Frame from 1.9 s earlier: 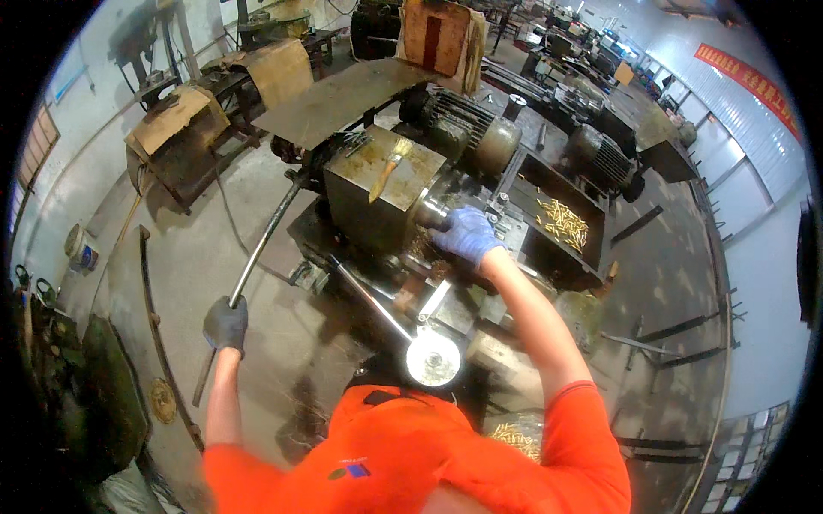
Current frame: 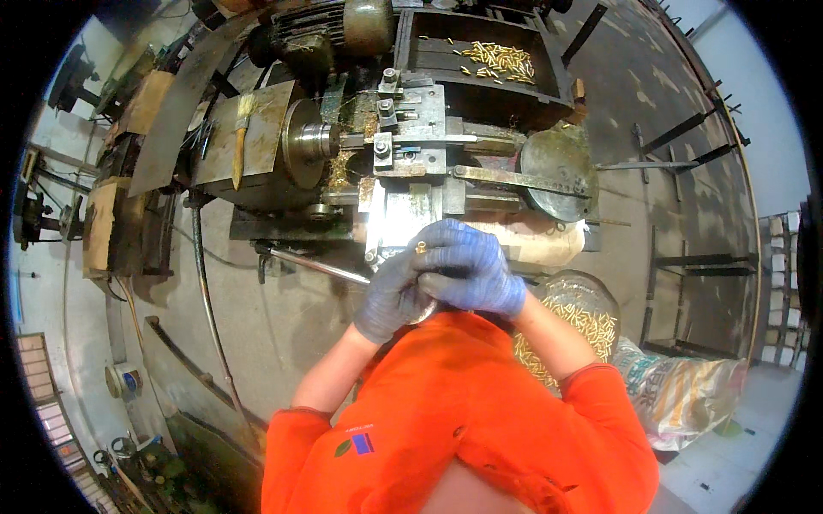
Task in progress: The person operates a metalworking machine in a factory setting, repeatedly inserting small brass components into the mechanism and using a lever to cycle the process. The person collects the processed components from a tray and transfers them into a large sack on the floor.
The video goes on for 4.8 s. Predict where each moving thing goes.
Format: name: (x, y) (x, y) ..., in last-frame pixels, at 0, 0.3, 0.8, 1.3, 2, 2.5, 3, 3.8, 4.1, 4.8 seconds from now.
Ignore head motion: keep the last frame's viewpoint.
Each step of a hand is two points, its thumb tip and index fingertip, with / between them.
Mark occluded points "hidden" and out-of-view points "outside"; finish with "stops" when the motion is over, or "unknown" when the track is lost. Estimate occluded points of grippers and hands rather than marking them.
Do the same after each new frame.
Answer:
wooden-handled paintbrush: (240, 136) (240, 136) (240, 136) (241, 144) (348, 124) (339, 105) (360, 116) hidden hidden hidden
small brass component: (420, 247) (422, 234) (497, 124) hidden hidden hidden hidden hidden hidden hidden
left hand: (425, 270)/(442, 256) (422, 267)/(432, 251) (309, 244)/(312, 232) (246, 179)/(233, 164) (356, 139)/(356, 130) (343, 103)/(344, 99) (340, 118)/(348, 110) (239, 114)/(248, 88) (221, 171)/(218, 152) (189, 193)/(189, 176)
right hand: (423, 287)/(419, 264) (421, 275)/(418, 253) (489, 141)/(495, 133) (483, 183)/(492, 163) (506, 234)/(511, 226) (528, 243)/(530, 236) (530, 251)/(533, 244) (570, 275)/(572, 272) (614, 303)/(617, 304) (576, 305)/(581, 307)

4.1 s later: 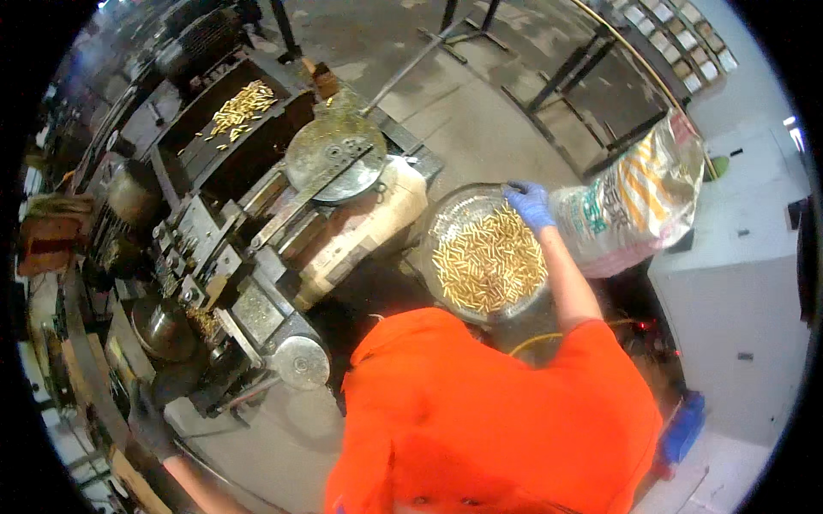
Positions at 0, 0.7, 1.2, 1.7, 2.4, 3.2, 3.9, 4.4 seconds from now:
long steel clamping lever: (221, 481) (221, 481) (221, 481) (221, 481) (221, 481) (217, 465) (212, 479) (211, 495)
small brass component: hidden hidden hidden (290, 316) (235, 356) (178, 310) stops
left hand: (145, 392)/(134, 381) (140, 426)/(132, 415) (192, 401)/(189, 388) (281, 314)/(302, 303) (243, 374)/(249, 366) (265, 485)/(271, 489) (241, 505)/(236, 504) (251, 411)/(245, 413)
right hand: (500, 192)/(506, 188) (479, 219)/(487, 215) (442, 218)/(444, 213) (309, 349)/(292, 329) (265, 364)/(252, 348) (200, 320)/(191, 302) (195, 319)/(195, 290) (330, 204)/(335, 188)

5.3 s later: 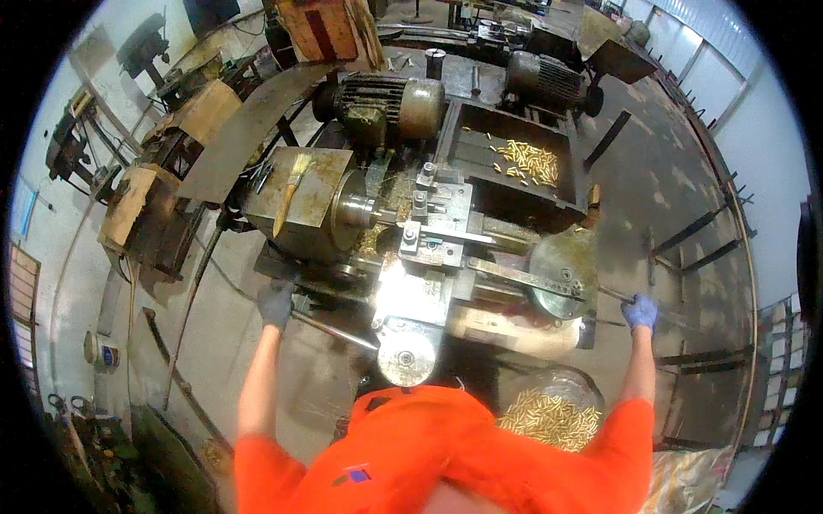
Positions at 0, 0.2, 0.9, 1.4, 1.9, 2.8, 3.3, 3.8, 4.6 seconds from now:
chrome cross-slide lever with round hub: (331, 330) (328, 317) (323, 315) (322, 314) (328, 318) (312, 376) (313, 372) (315, 371) (320, 370)
steel feed lever on round disc: (625, 299) (615, 327) (613, 371) (608, 376) (626, 317) (628, 359) stops
left hand: (291, 278)/(288, 279) (291, 260)/(287, 260) (285, 257)/(283, 259) (289, 257)/(284, 258) (292, 271)/(288, 272) (269, 362)/(269, 369) (269, 359)/(268, 362) (274, 355)/(273, 359) (305, 343)/(301, 342)
right hand: (626, 302)/(634, 301) (618, 334)/(627, 335) (625, 406)/(629, 414) (614, 412)/(623, 417) (635, 323)/(645, 321) (653, 387)/(656, 387) (646, 390)/(651, 395) stops

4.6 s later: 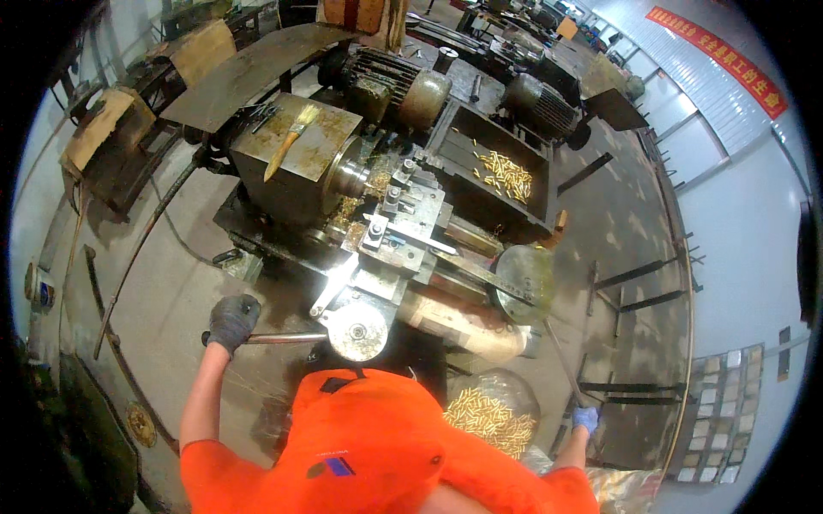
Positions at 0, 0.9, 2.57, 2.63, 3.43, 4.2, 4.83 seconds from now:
chrome cross-slide lever with round hub: (275, 338) (274, 338) (272, 337) (272, 337) (271, 338) (263, 337) (274, 366)
steel feed lever on round disc: (567, 369) (564, 375) (557, 380) (558, 380) (554, 383) (547, 371) (570, 294)
left hand: (256, 308)/(252, 306) (257, 307)/(253, 306) (256, 305)/(253, 304) (256, 305)/(253, 304) (254, 304)/(251, 304) (231, 304)/(229, 302) (231, 358)/(232, 369)
right hand: (576, 404)/(583, 412) (571, 412)/(581, 419) (559, 424)/(569, 431) (559, 424)/(568, 432) (553, 431)/(561, 439) (540, 381)/(558, 379) (576, 295)/(587, 287)

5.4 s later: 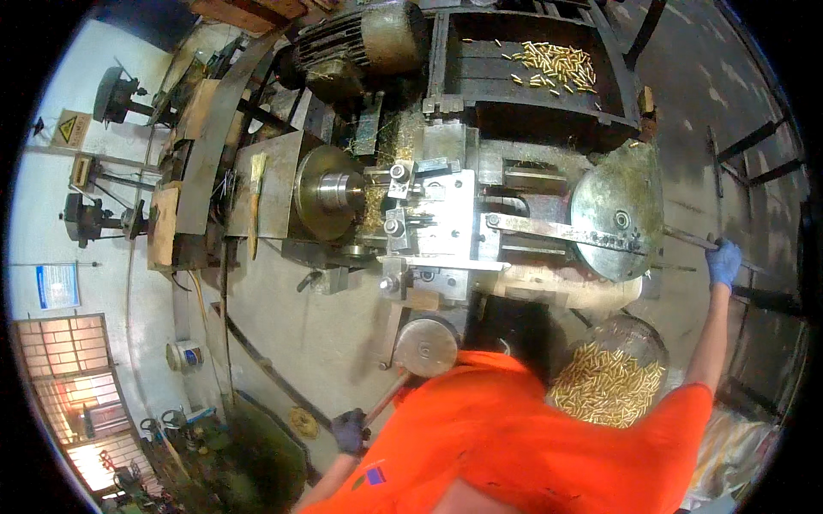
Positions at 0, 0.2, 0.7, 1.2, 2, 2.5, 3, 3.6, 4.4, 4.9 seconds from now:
chrome cross-slide lever with round hub: (383, 402) (381, 404) (382, 404) (379, 400) (379, 400) (379, 400) (394, 381) (401, 375) stops
steel feed lever on round disc: (700, 242) (699, 247) (694, 264) (679, 289) (680, 292) (689, 296) (695, 294) (691, 300) (690, 316) (685, 318)
left hand: (359, 412)/(361, 421) (360, 413)/(364, 422) (361, 407)/(363, 416) (400, 276)/(386, 246) (333, 380)/(331, 380) (341, 364)/(338, 366) (397, 393)/(394, 377) (411, 390)/(404, 381) (411, 388)/(401, 384) (410, 392)/(398, 387)
right hand: (711, 238)/(718, 246) (711, 244)/(717, 253) (707, 271)/(713, 276) (687, 306)/(696, 314) (688, 306)/(695, 314) (700, 333)/(708, 335) (708, 348)/(715, 353) (704, 353)/(710, 358) (696, 370)/(700, 376) (691, 375)/(695, 381)

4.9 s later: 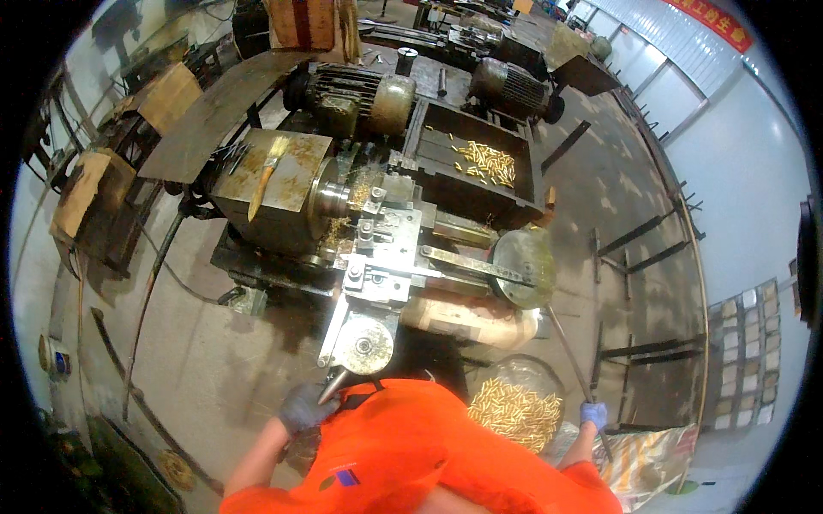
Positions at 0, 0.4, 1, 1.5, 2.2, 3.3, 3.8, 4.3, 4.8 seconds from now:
chrome cross-slide lever with round hub: (329, 389) (327, 389) (318, 397) (329, 417) (295, 317) (302, 316) (306, 311) stops
steel feed lever on round disc: (574, 360) (568, 363) (556, 335) (574, 264) (571, 303) (573, 278) (596, 256) stops
left hand: (343, 405)/(326, 404) (338, 405)/(322, 405) (311, 407)/(310, 414) (278, 431)/(290, 442) (240, 256)/(239, 258) (250, 254)/(248, 257) (247, 277)/(249, 278) (234, 290)/(238, 291) (233, 288)/(229, 285)
right hand: (588, 402)/(593, 407) (583, 407)/(589, 414) (553, 344)/(568, 341) (571, 263)/(581, 255) (572, 307)/(581, 309) (568, 280)/(578, 272) (461, 199)/(462, 194) (414, 192)/(430, 181) (447, 210)/(465, 206)

